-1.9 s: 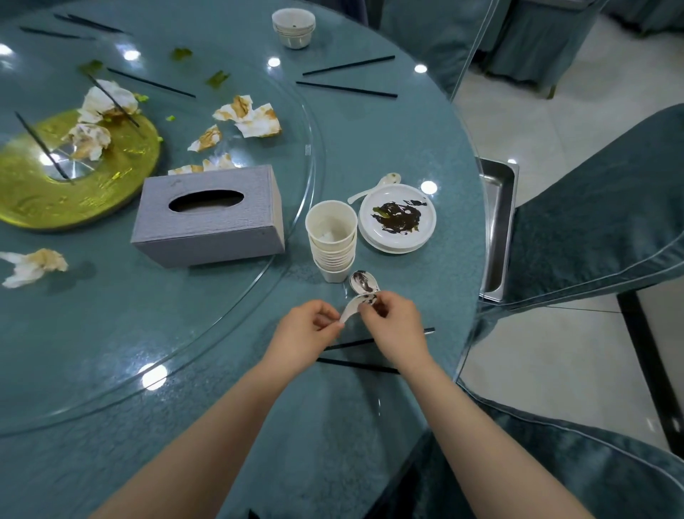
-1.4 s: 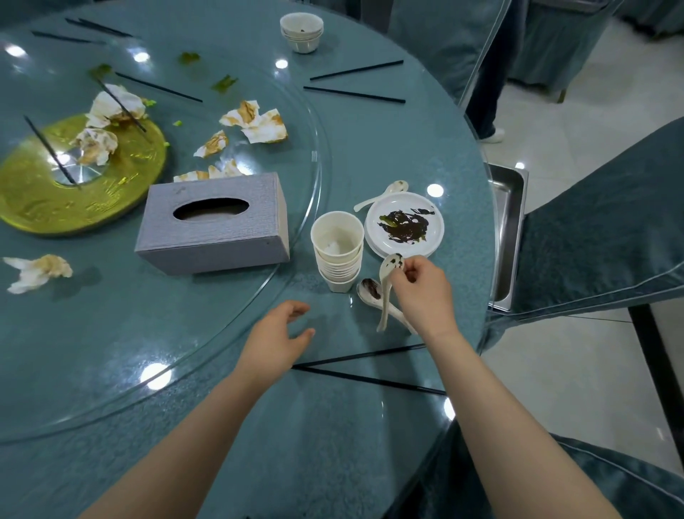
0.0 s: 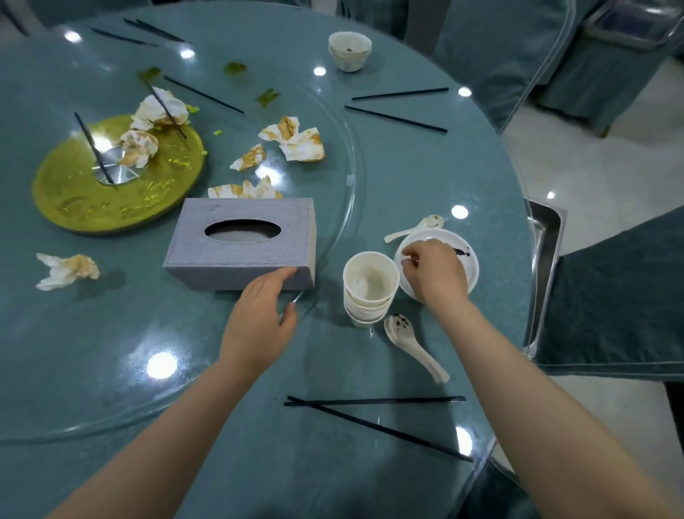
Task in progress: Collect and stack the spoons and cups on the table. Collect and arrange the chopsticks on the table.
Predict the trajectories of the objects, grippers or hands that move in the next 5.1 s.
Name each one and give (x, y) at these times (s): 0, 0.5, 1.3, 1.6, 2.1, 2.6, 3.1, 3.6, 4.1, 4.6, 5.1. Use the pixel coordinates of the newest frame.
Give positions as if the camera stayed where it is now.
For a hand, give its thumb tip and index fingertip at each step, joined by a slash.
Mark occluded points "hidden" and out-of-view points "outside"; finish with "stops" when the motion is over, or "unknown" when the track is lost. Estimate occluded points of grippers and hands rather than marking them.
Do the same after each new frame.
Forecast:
white ceramic spoon: (418, 227) (422, 221) (416, 255) (419, 318) (404, 338) (408, 330) stops
bunch of black chopsticks: (379, 414) (379, 414) (379, 414) (379, 414) (379, 414) (379, 414) (376, 422) (237, 459) outside outside outside
left hand: (287, 304)/(287, 269) (275, 285)/(283, 252) (284, 318)/(278, 266) (276, 382)/(260, 329) (272, 379)/(259, 326) (269, 374)/(257, 323) (193, 413)/(186, 374) outside outside outside outside
right hand: (410, 255)/(407, 252) (397, 240)/(388, 237) (431, 246)/(432, 240) (464, 333)/(468, 332) (443, 354)/(441, 355) (404, 385)/(407, 372) (390, 413)/(390, 408) (258, 453)/(260, 446) outside outside outside/(9, 509)

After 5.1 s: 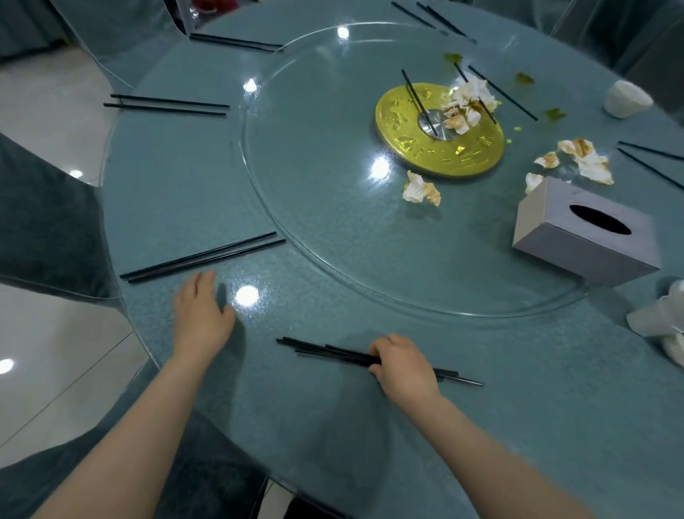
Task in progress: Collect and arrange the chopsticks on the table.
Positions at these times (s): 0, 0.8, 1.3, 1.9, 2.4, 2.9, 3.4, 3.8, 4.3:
bunch of black chopsticks: (372, 361) (401, 363) (403, 361) (419, 347) (474, 319) (505, 286) (490, 296) (453, 338) (352, 425)
pair of black chopsticks: (203, 258) (206, 252) (215, 244) (245, 302) (365, 316) hidden hidden hidden hidden
left hand: (226, 304)/(210, 269) (209, 279)/(190, 262) (213, 255)/(205, 238) (234, 305)/(234, 304) (369, 330)/(372, 328) (440, 338)/(438, 324) (373, 381)/(380, 371) (338, 434)/(344, 425) outside
right hand: (369, 358)/(371, 346) (402, 366)/(404, 355) (404, 364)/(405, 359) (417, 354)/(421, 351) (437, 303)/(425, 315) (477, 274)/(460, 303) (444, 294)/(446, 303) (420, 339)/(419, 348) (315, 424)/(321, 445)

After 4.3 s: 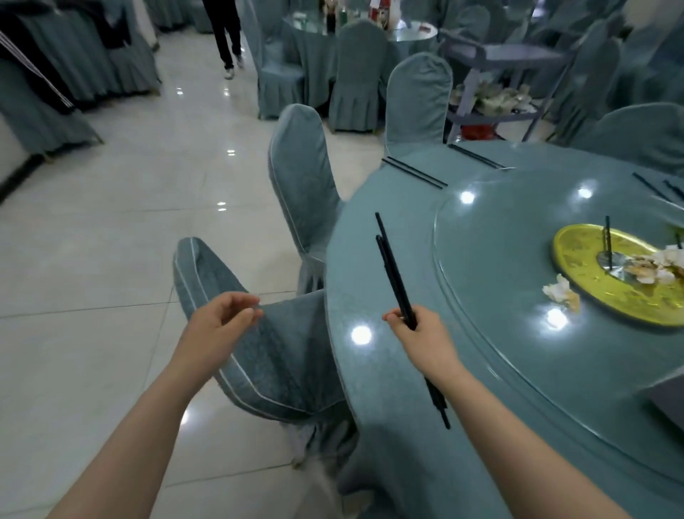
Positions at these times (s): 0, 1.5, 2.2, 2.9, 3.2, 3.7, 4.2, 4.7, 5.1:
bunch of black chopsticks: (410, 319) (162, 126) (298, 89) (367, 118) (376, 137) (410, 165) (412, 171) (414, 170) (446, 155)
left hand: (250, 308)/(260, 302) (54, 102)/(56, 97) (244, 65)/(252, 59) (349, 77)/(353, 74) (375, 86)/(378, 84) (413, 103)/(422, 104) (451, 141)/(462, 142) (459, 151)/(458, 143) (462, 144)/(459, 140)
right hand: (390, 315)/(387, 322) (157, 127)/(164, 134) (293, 90)/(291, 93) (364, 119)/(361, 121) (373, 137)/(370, 139) (409, 160)/(403, 170) (407, 168)/(404, 173) (412, 168)/(410, 171) (449, 158)/(446, 152)

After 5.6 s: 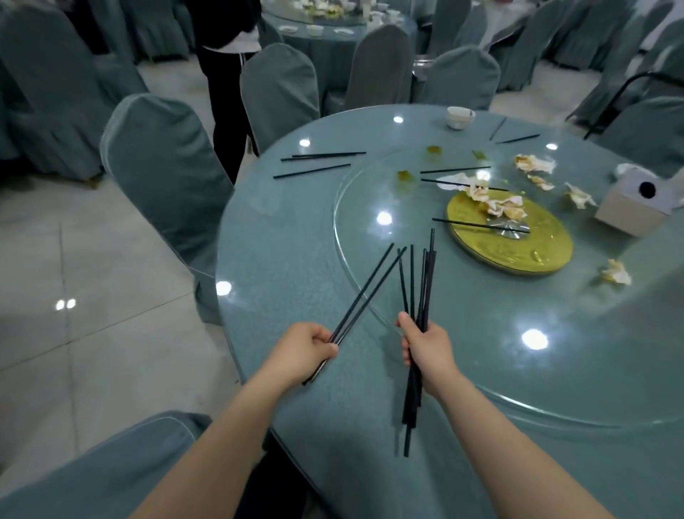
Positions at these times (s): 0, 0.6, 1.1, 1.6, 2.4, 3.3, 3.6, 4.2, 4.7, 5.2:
bunch of black chopsticks: (419, 337) (377, 242) (393, 233) (395, 225) (439, 224) (430, 241) (426, 234) (446, 233) (444, 247) (445, 245)
three black chopsticks: (318, 162) (318, 162) (318, 162) (318, 162) (319, 162) (321, 165) (336, 146) (418, 163) (432, 175) (430, 186)
single black chopstick: (464, 185) (464, 185) (464, 185) (464, 185) (464, 185) (464, 185) (464, 185) (464, 185) (464, 185) (450, 195)
left hand: (335, 346)/(335, 349) (333, 247)/(332, 250) (312, 190)/(315, 190) (313, 171)/(306, 148) (319, 163)/(316, 164) (321, 163)/(317, 161) (334, 150)/(334, 148) (419, 168)/(414, 168) (431, 179)/(425, 177) (426, 196)/(419, 190)
right hand: (400, 315)/(397, 329) (378, 224)/(364, 240) (388, 220)/(386, 230) (390, 219)/(389, 226) (439, 213)/(451, 226) (426, 237)/(422, 244) (421, 228)/(422, 232) (439, 232)/(442, 228) (448, 238)/(447, 242) (445, 237)/(444, 242)

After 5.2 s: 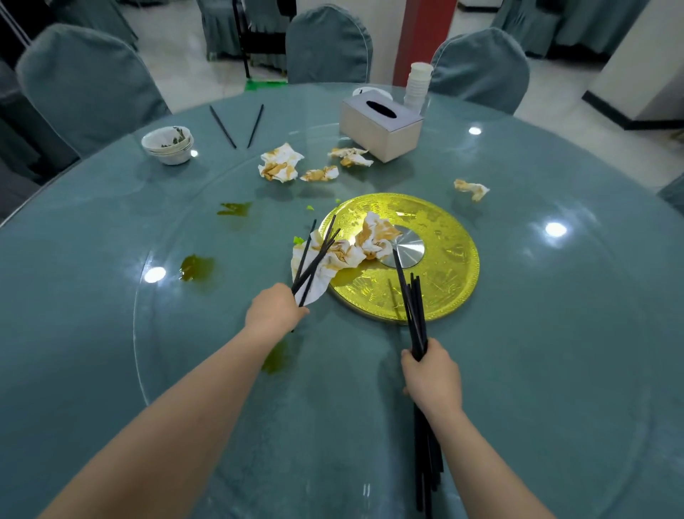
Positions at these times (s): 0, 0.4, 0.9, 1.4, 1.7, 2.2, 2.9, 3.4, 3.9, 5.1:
bunch of black chopsticks: (421, 358) (436, 394) (452, 454) (507, 451) (535, 432) (509, 372) (441, 361) (441, 387) (326, 479) hidden
three black chopsticks: (292, 291) (283, 300) (371, 434) hidden hidden hidden hidden hidden hidden hidden
left hand: (301, 308)/(287, 311) (295, 294)/(282, 327) (372, 456)/(357, 490) outside (456, 496)/(443, 471) (372, 482)/(369, 468) (412, 443)/(429, 466) (330, 490)/(313, 434) outside unknown
right hand: (406, 348)/(410, 353) (414, 390)/(411, 388) (403, 405)/(413, 417) (491, 408)/(483, 439) (512, 394)/(523, 411) (457, 383)/(486, 385) (424, 401)/(441, 392) (407, 410)/(424, 411) outside unknown

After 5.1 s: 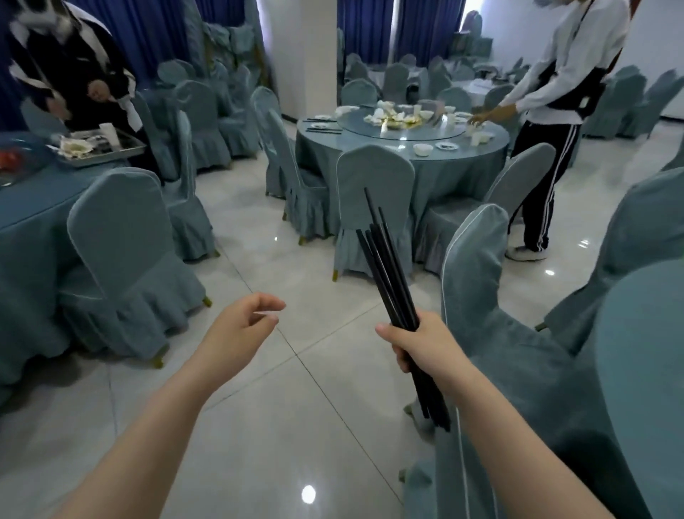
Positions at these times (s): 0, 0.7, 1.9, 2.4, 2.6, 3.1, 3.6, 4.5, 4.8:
bunch of black chopsticks: (406, 321) (441, 221) (589, 179) (671, 215) outside outside outside outside outside
left hand: (275, 315)/(287, 307) (357, 180)/(366, 170) (573, 139)/(583, 130) (660, 163)/(671, 157) outside outside outside outside outside
right hand: (378, 328)/(397, 333) (425, 223)/(434, 225) (579, 179)/(582, 180) (661, 214)/(662, 213) outside outside outside outside outside

